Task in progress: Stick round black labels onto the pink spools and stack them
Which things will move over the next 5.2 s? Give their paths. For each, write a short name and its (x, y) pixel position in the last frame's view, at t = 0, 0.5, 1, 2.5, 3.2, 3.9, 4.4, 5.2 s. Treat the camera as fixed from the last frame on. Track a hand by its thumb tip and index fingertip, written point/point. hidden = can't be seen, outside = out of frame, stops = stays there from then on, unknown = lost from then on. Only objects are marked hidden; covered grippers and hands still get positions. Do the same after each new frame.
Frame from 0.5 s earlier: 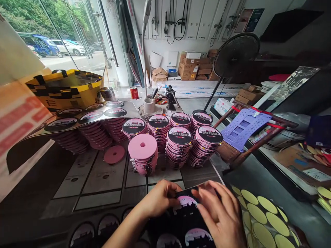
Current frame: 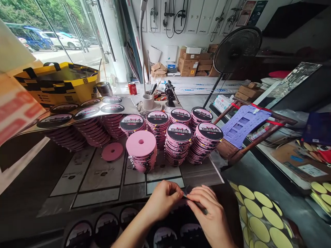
sheet of round black labels: (153, 226) (152, 227) (153, 226) outside stops
round black label: (182, 203) (181, 204) (182, 201) hidden (149, 207) (151, 228) (151, 233) (150, 234)
pink spool: (141, 143) (141, 143) (141, 143) (141, 143) (149, 212) (149, 226) stops
round black label: (192, 235) (191, 235) (191, 234) (188, 218) hidden hidden hidden hidden
left hand: (184, 191)/(183, 202) (183, 188)/(180, 197) (182, 185)/(179, 194) (152, 181)/(151, 172) (149, 245)/(130, 188) (145, 240)/(140, 209) outside/(144, 203) outside/(144, 202)

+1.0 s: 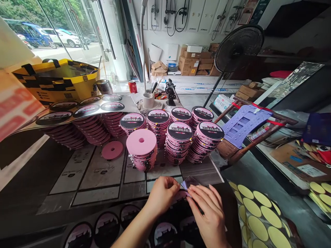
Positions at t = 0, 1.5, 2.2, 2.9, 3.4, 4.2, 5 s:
sheet of round black labels: (153, 225) outside stops
round black label: (182, 200) hidden (153, 204) (154, 224) (154, 229) stops
pink spool: (141, 141) (141, 141) (149, 210) (150, 224) stops
round black label: (191, 233) (188, 217) hidden hidden hidden hidden hidden
left hand: (182, 184)/(179, 193) (152, 180)/(151, 171) (149, 244)/(130, 187) (145, 238)/(139, 207) outside/(144, 202) outside/(144, 201) outside/(144, 201)

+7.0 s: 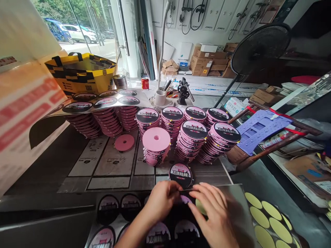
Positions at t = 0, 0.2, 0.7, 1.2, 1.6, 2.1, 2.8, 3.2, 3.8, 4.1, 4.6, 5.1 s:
sheet of round black labels: (163, 222) (163, 222) (163, 224) (162, 226) (172, 216) (176, 222) (180, 222) (177, 207) (176, 232) stops
round black label: (184, 204) (185, 203) (182, 204) (182, 205) (188, 204) (190, 208) (200, 212) (197, 193) (191, 161) (165, 144) (184, 189) (182, 206)
pink spool: (156, 138) (156, 138) (156, 138) (156, 138) (156, 138) (156, 138) (156, 138) (156, 138) (160, 142) (155, 141) (173, 190) (179, 203)
left hand: (178, 196)/(185, 194) (183, 197)/(188, 188) (185, 198)/(189, 190) (183, 199)/(186, 190) (191, 194)/(190, 184) (194, 196)/(197, 191) (209, 186)/(205, 186) (198, 194)/(204, 189) (153, 147)/(148, 137) (151, 148)/(146, 135) (172, 199)/(161, 169) (176, 237)/(172, 180)
right hand: (194, 199)/(191, 191) (189, 202)/(188, 192) (191, 203)/(187, 202) (192, 204)/(186, 200) (201, 204)/(195, 200) (207, 209)/(202, 205) (222, 219)/(214, 216) unknown

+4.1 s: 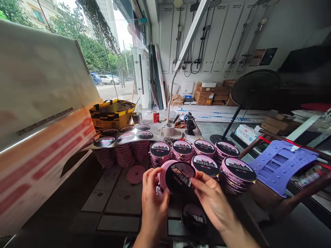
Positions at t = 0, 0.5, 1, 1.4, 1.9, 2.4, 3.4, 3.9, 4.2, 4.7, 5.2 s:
sheet of round black labels: (173, 243) (173, 243) (173, 243) (173, 243) (173, 243) (173, 243) (173, 243) (173, 243) outside outside outside
round black label: (181, 179) (206, 240) outside outside outside outside outside (213, 242) (197, 217) (195, 213) (195, 213)
pink spool: (172, 176) (193, 239) outside outside outside outside outside (213, 242) (198, 219) (195, 215) (195, 215)
left hand: (168, 184)/(164, 170) outside/(178, 209) outside/(190, 224) outside/(191, 224) outside/(191, 226) outside/(190, 225) outside/(191, 229) unknown
right hand: (192, 180)/(194, 176) (221, 235)/(223, 233) outside outside outside outside (215, 245)/outside (220, 231)/(215, 226) (205, 207)/(204, 204) outside outside

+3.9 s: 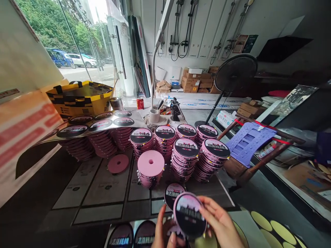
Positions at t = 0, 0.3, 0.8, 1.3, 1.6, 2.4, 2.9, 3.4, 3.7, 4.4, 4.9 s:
sheet of round black labels: (168, 236) (174, 241) (180, 247) outside outside (161, 247) (158, 243) outside stops
round black label: (190, 216) (178, 197) (177, 195) stops
pink spool: (190, 216) (178, 199) stops
round black label: hidden hidden outside outside outside outside (196, 239) (185, 207) (166, 177) (173, 244) outside
pink spool: (151, 162) (151, 162) (151, 162) (151, 162) (151, 162) (151, 162) (151, 162) (152, 167) (156, 176) (169, 241) (168, 247)
right hand: (195, 207)/(192, 202) (183, 188)/(183, 186) (194, 245)/(194, 223) outside/(207, 240) outside outside unknown

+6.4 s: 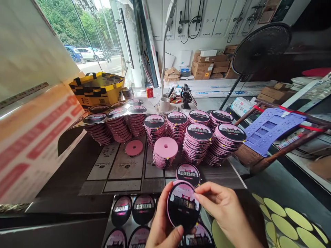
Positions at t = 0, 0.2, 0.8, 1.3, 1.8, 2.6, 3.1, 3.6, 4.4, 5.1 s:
sheet of round black labels: (164, 225) (164, 225) (164, 225) (164, 225) (164, 225) (164, 225) (164, 225) (164, 225) (166, 217) (171, 221)
round black label: (184, 207) (184, 204) (185, 206) (185, 207) (184, 207) (184, 207) (183, 205) (179, 202) (188, 171) (188, 171)
pink spool: (183, 205) (183, 203) (183, 204) (183, 204) (183, 204) (183, 204) (183, 203) (179, 202) (188, 172) (188, 172)
left hand: (183, 222)/(171, 185) (185, 221)/(172, 186) (181, 232)/(171, 183) (185, 236)/(172, 184) (185, 236)/(172, 184) (181, 221)/(170, 184) (181, 221)/(171, 184) unknown
right hand: (192, 194)/(193, 196) (192, 191)/(193, 196) (194, 194)/(196, 194) (195, 195)/(196, 193) (194, 195)/(196, 193) (193, 194)/(195, 194) (193, 194)/(194, 195) (192, 195)/(190, 186) (208, 216)/(204, 207) (210, 221)/(207, 225)

